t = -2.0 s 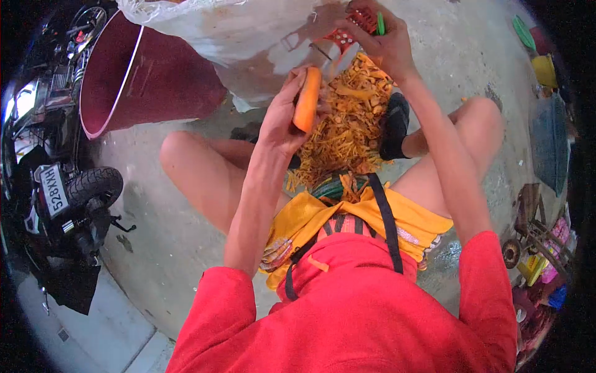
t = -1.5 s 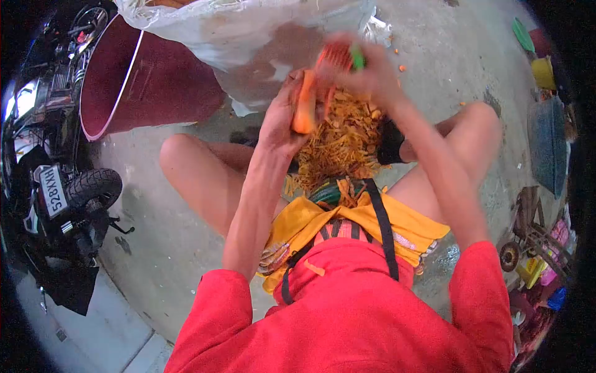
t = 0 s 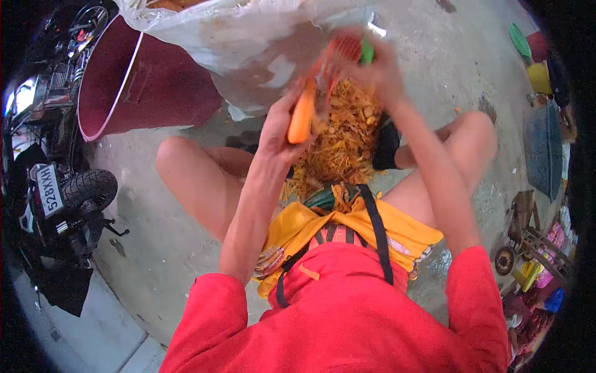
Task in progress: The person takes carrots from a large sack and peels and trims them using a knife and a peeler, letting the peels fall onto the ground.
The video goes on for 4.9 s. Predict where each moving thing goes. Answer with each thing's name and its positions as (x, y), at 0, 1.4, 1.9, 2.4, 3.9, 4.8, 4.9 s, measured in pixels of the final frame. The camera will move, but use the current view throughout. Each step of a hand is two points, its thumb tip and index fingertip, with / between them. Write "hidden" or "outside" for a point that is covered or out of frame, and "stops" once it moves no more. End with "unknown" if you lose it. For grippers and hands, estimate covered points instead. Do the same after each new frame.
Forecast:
slender peeled carrot: (302, 112) (305, 120) (305, 117) (303, 116) (305, 87) (132, 78) (98, 75)
orange-red plastic peeler: (337, 58) (326, 92) (338, 69) (346, 45) (342, 123) (354, 119) (355, 114)
green-handled knife: (367, 49) (357, 70) (371, 55) (383, 35) (325, 94) (336, 85) (337, 82)
left hand: (293, 86)/(310, 86) (302, 80)/(316, 81) (301, 83)/(318, 82) (297, 85)/(320, 83) (309, 96)/(305, 94) (120, 76)/(151, 53) (102, 76)/(127, 51)
right hand: (328, 56)/(334, 44) (318, 84)/(318, 64) (321, 72)/(328, 47) (338, 42)/(345, 29) (339, 105)/(332, 90) (343, 98)/(350, 87) (343, 99)/(350, 88)

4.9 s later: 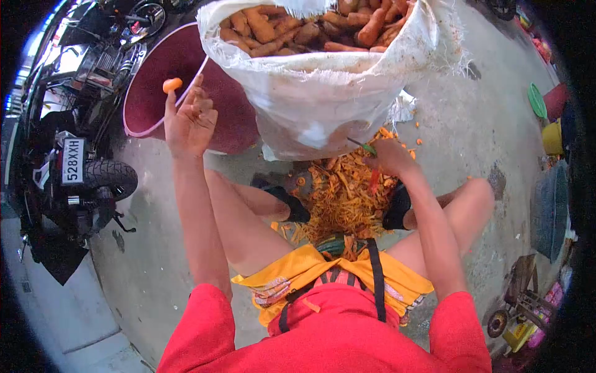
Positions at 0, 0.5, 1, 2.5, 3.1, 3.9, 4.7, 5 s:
thick tapered carrot: hidden hidden (273, 58) (343, 153) (345, 160) (345, 167) stops
orange-red plastic peeler: (375, 176) (384, 180) (387, 160) (377, 144) (364, 147) (387, 120) (378, 142) (376, 145)
green-handled knife: (365, 146) (371, 146) (393, 128) (413, 128) (397, 133) (418, 116) (408, 139) (405, 139)
left hand: (176, 88)/(203, 75) (267, 49)/(257, 41) (239, 46)/(271, 40) (347, 172)/(341, 134) (352, 186)/(345, 143) (346, 201)/(346, 140) (352, 195)/(349, 136) (354, 201)/(350, 143)
right hand: (368, 162)/(375, 153) (373, 161)/(381, 150) (385, 148)/(390, 129) (374, 136)/(381, 123) (358, 146)/(365, 127) (380, 115)/(387, 107) (370, 135)/(375, 124) (371, 131)/(378, 116)

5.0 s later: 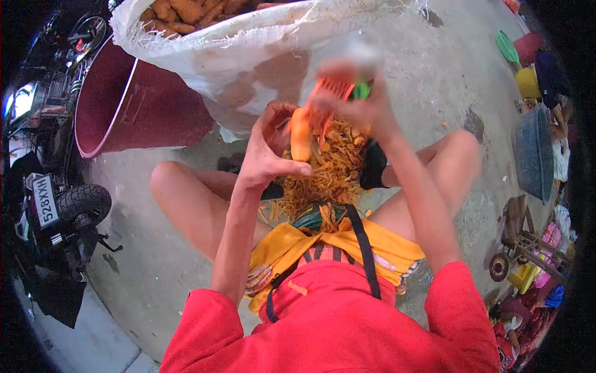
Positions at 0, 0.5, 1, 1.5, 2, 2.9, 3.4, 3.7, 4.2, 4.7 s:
thick tapered carrot: (301, 135) (297, 129) (307, 140) (307, 139) (300, 129) (300, 125) (303, 132) (296, 132) (291, 135) (290, 123)
orange-red plastic peeler: (327, 102) (333, 92) (351, 68) (346, 79) (335, 104) (326, 106) (351, 75) (348, 78) (352, 67) (328, 143)
green-handled knife: (362, 89) (377, 80) (394, 58) (385, 70) (381, 90) (377, 94) (396, 65) (394, 68) (383, 57) (319, 116)
left hand: (313, 173)/(297, 106) (310, 171)/(293, 103) (310, 181)/(302, 110) (314, 180)/(298, 109) (312, 169)/(293, 104) (312, 168)/(294, 96) (311, 172)/(296, 105) (302, 170)/(286, 99) (286, 171)/(290, 107) (301, 124)/(289, 121)
right hand: (318, 87)/(323, 68) (321, 89)/(329, 72) (335, 68)/(342, 56) (332, 77)/(337, 63) (320, 97)/(326, 81) (325, 85)/(335, 69) (339, 73)/(346, 53) (337, 72)/(344, 57) (342, 66)/(347, 57) (318, 134)/(318, 119)

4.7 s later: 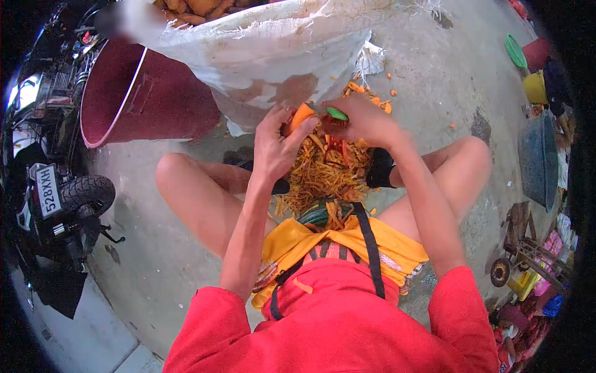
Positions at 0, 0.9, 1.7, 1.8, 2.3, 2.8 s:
thick tapered carrot: (301, 118) (103, 81) hidden hidden hidden hidden
small unpeeled carrot: hidden hidden hidden hidden (287, 75) (303, 100)
orange-red plastic peeler: (338, 140) (349, 134) (371, 119) (374, 117) (370, 128) (328, 137)
green-handled knife: (331, 112) (331, 107) (360, 87) (363, 85) (358, 91) (322, 110)
left hand: (313, 119)/(300, 116) (112, 88)/(121, 71) outside outside (299, 86)/(303, 78) (318, 113)/(310, 101)
right hand: (329, 130)/(329, 115) (337, 128)/(341, 111) (363, 106)/(370, 88) (365, 104)/(372, 85) (361, 111)/(364, 95) (332, 121)/(325, 103)

